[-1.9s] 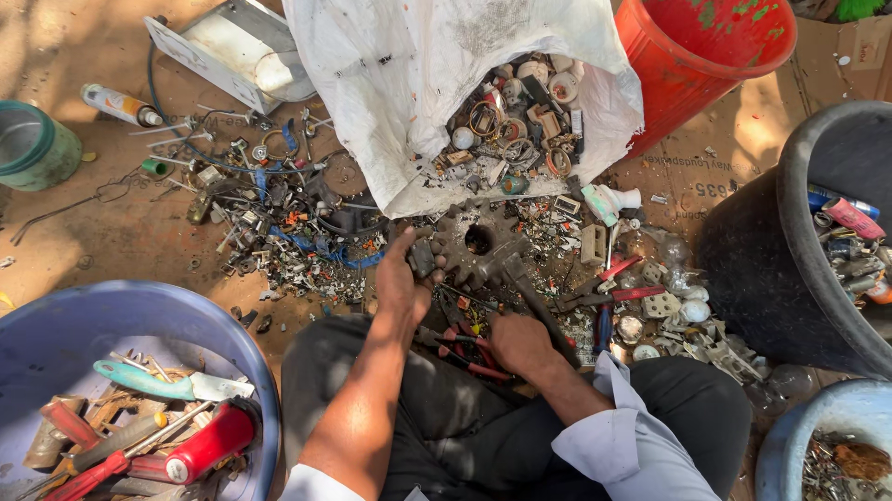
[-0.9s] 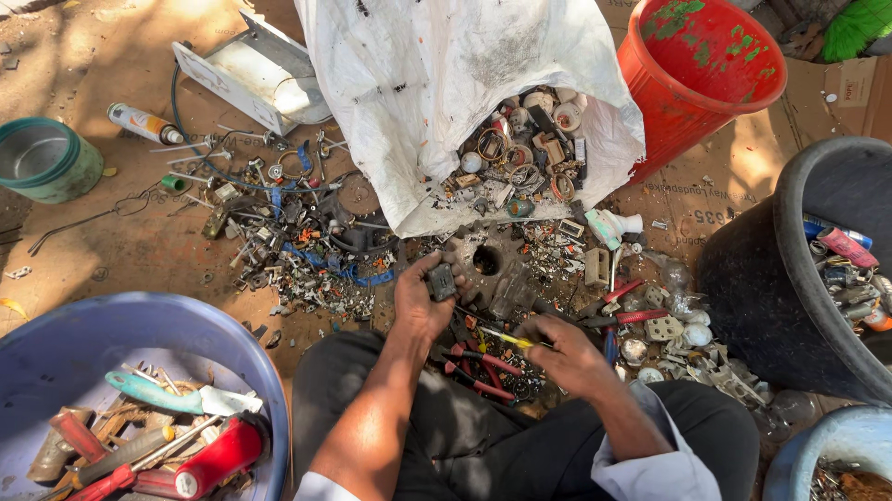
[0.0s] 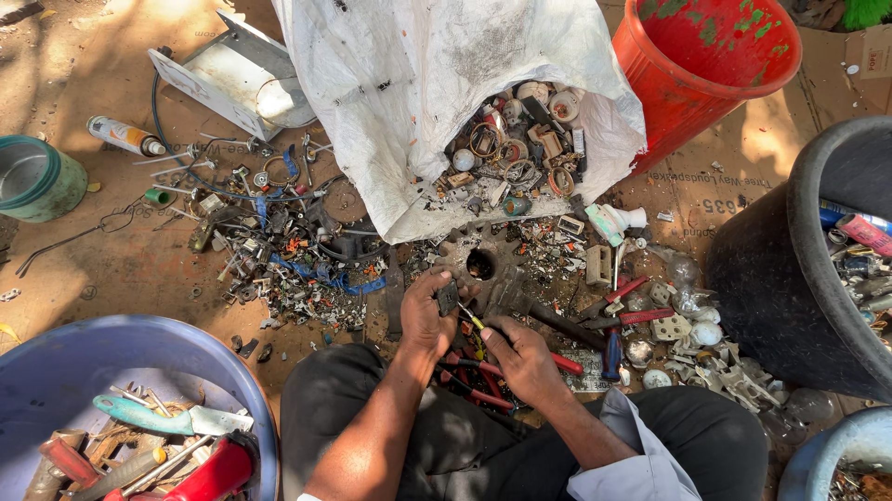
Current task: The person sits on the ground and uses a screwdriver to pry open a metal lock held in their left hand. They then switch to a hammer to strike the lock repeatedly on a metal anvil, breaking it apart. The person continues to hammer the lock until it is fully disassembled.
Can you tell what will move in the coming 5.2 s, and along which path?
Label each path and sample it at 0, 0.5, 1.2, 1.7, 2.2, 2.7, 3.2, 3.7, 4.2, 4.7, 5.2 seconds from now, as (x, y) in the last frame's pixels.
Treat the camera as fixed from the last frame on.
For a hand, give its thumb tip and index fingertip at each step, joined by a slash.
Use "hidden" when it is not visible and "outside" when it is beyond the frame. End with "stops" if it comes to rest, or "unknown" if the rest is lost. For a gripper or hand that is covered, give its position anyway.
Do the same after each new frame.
small dark metal lock: (446, 296) (452, 301) (452, 303) (453, 304) (452, 304) (452, 303) (449, 303) (448, 303) (449, 302) (448, 303) (468, 313)
yellow-handled screwdriver: (477, 323) (477, 323) (472, 323) (479, 326) (484, 327) (485, 327) (486, 328) (486, 326) (484, 326) (517, 401) (517, 401)
left hand: (446, 276)/(450, 272) (454, 282)/(463, 278) (450, 287)/(458, 281) (451, 290)/(458, 287) (452, 290)/(461, 287) (449, 288)/(459, 285) (447, 290)/(457, 283) (447, 289)/(456, 283) (447, 289)/(456, 282) (444, 280)/(454, 279) (463, 290)/(475, 287)
right hand: (484, 332)/(482, 326) (481, 330)/(478, 330) (486, 345)/(484, 320) (484, 341)/(493, 329) (485, 344)/(504, 337) (487, 340)/(503, 331) (484, 339)/(504, 322) (485, 331)/(501, 336) (486, 335)/(501, 329) (482, 336)/(481, 331) (481, 330)/(483, 318)

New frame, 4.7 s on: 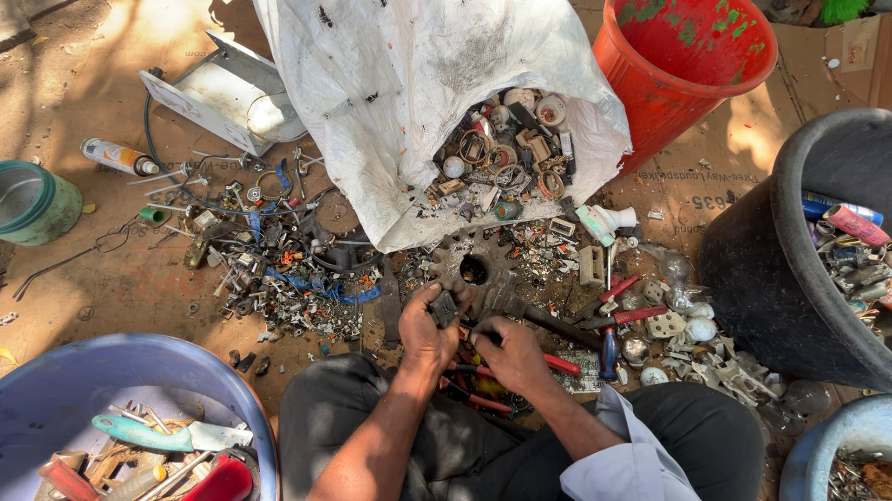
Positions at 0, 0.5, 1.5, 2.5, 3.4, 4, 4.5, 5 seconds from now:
small dark metal lock: (442, 309) (462, 318) (462, 316) (463, 316) (442, 308) (410, 294) (415, 295) (427, 297)
yellow-handled screwdriver: (482, 370) (482, 370) (482, 370) (482, 370) (482, 370) (473, 349) (466, 332) (468, 383)
left hand: (436, 286)/(447, 285) (456, 295)/(468, 292) (453, 289)/(469, 293) (453, 288)/(472, 292) (427, 277)/(444, 281) (394, 266)/(414, 268) (398, 266)/(418, 270) (419, 271)/(434, 272)
right hand: (476, 340)/(476, 335) (475, 334)/(477, 323) (476, 327)/(478, 320) (476, 328)/(481, 317) (501, 366)/(514, 361) (529, 391)/(529, 380) (516, 341)/(503, 333) (504, 330)/(491, 347)

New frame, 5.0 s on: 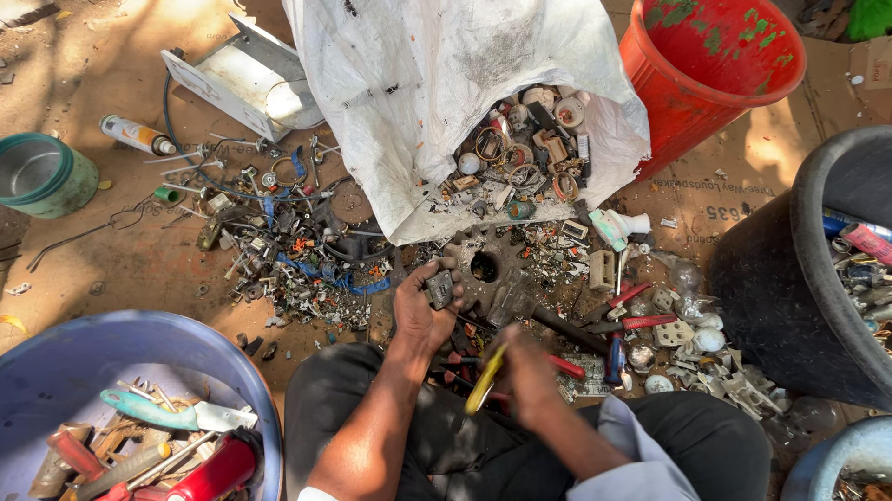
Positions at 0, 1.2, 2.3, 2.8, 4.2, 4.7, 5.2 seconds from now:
small dark metal lock: (439, 289) (451, 295) (464, 303) stops
yellow-handled screwdriver: (488, 376) (472, 332) (477, 337) (483, 332) stops
left hand: (433, 263)/(448, 265) (446, 276)/(458, 274) (465, 292)/(478, 291) (455, 283)/(468, 279) stops
right hand: (515, 326)/(500, 343) (478, 343)/(469, 331) (483, 345)/(474, 335) (485, 343)/(490, 340) (489, 346)/(500, 328) (489, 339)/(506, 319) (489, 340)/(504, 330)

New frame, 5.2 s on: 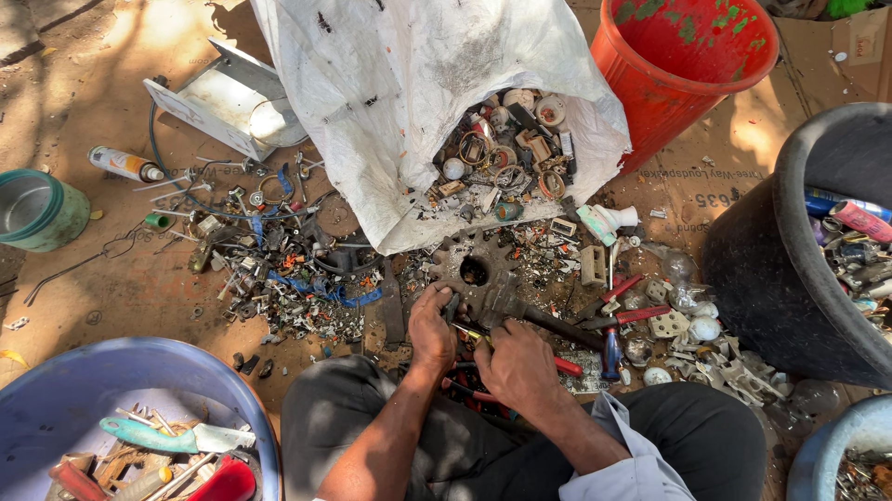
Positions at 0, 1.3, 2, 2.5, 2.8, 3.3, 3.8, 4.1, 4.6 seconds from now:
yellow-handled screwdriver: (472, 333) (475, 328) (484, 329) (490, 326) (482, 330) (470, 331) (481, 347) (479, 335) (483, 332)
right hand: (480, 347)/(494, 336) (490, 343)/(491, 317) (470, 330)/(473, 321) (478, 333)/(481, 317) (483, 352)/(475, 322) (476, 344)/(462, 332) (484, 339)/(461, 342) (477, 348)/(473, 330) (481, 344)/(495, 332)

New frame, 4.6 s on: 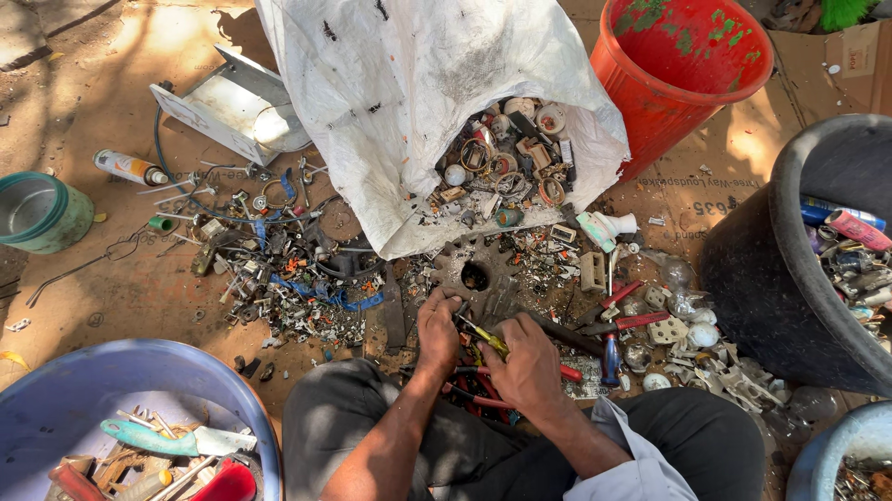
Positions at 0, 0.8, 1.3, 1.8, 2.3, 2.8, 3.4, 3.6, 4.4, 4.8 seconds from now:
small dark metal lock: (459, 315) (460, 317) (458, 316) (461, 319) (456, 314) (470, 316) (474, 323) stops
yellow-handled screwdriver: (485, 334) (486, 330) (489, 331) (486, 330) (479, 332) (506, 322) (490, 321) (490, 319) (496, 316) (497, 316)
left hand: (454, 301)/(464, 299) (457, 300)/(467, 301) (454, 298)/(466, 301) (461, 303)/(471, 308) (453, 295)/(461, 292) (462, 301)/(461, 297) (468, 302)/(489, 306) stops
right hand: (483, 346)/(498, 333) (491, 342)/(508, 340) (491, 343)/(505, 331) (494, 340)/(502, 317) (479, 345)/(479, 324) (487, 330)/(491, 325) (486, 326)/(490, 313) (483, 327)/(488, 310) (486, 320)/(491, 320) (486, 321)/(492, 310)

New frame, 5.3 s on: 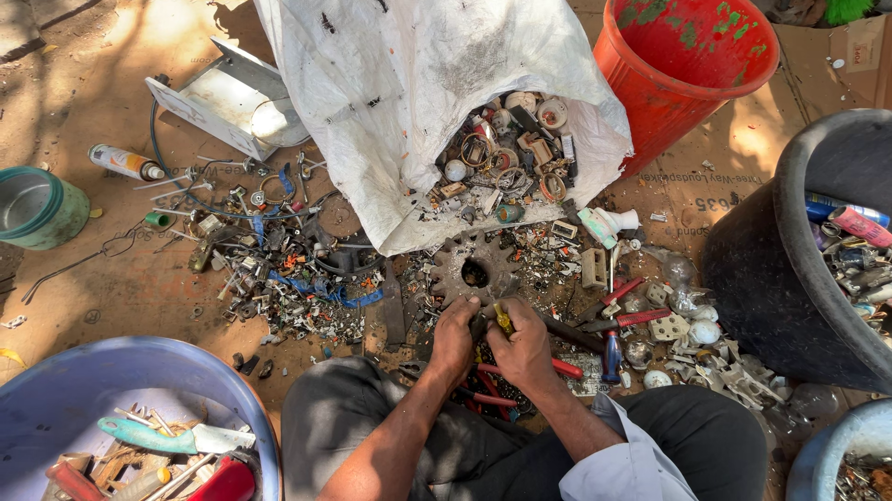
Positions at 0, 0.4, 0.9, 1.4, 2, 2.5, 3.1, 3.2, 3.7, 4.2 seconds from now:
small dark metal lock: (479, 324) (475, 321) (463, 312) (449, 312) (452, 314) stops
yellow-handled screwdriver: (502, 317) (498, 314) (493, 319) (480, 335) (486, 343) (485, 329) stops
left hand: (473, 299)/(482, 307) (469, 295)/(474, 306) (453, 290)/(467, 296) (444, 290)/(454, 293) (446, 294)/(458, 295) (452, 294)/(458, 314) (451, 295)/(461, 314) (451, 294)/(455, 318) (446, 294)/(457, 299) (448, 292)/(458, 312)
right hand: (489, 320)/(492, 310) (486, 321)/(494, 309) (482, 326)/(486, 320) (482, 332)/(467, 326) (488, 328)/(468, 332) (482, 345)/(484, 331) (487, 336)/(496, 328) (492, 337)/(496, 336) (487, 340)/(504, 327) (488, 335)/(504, 317)

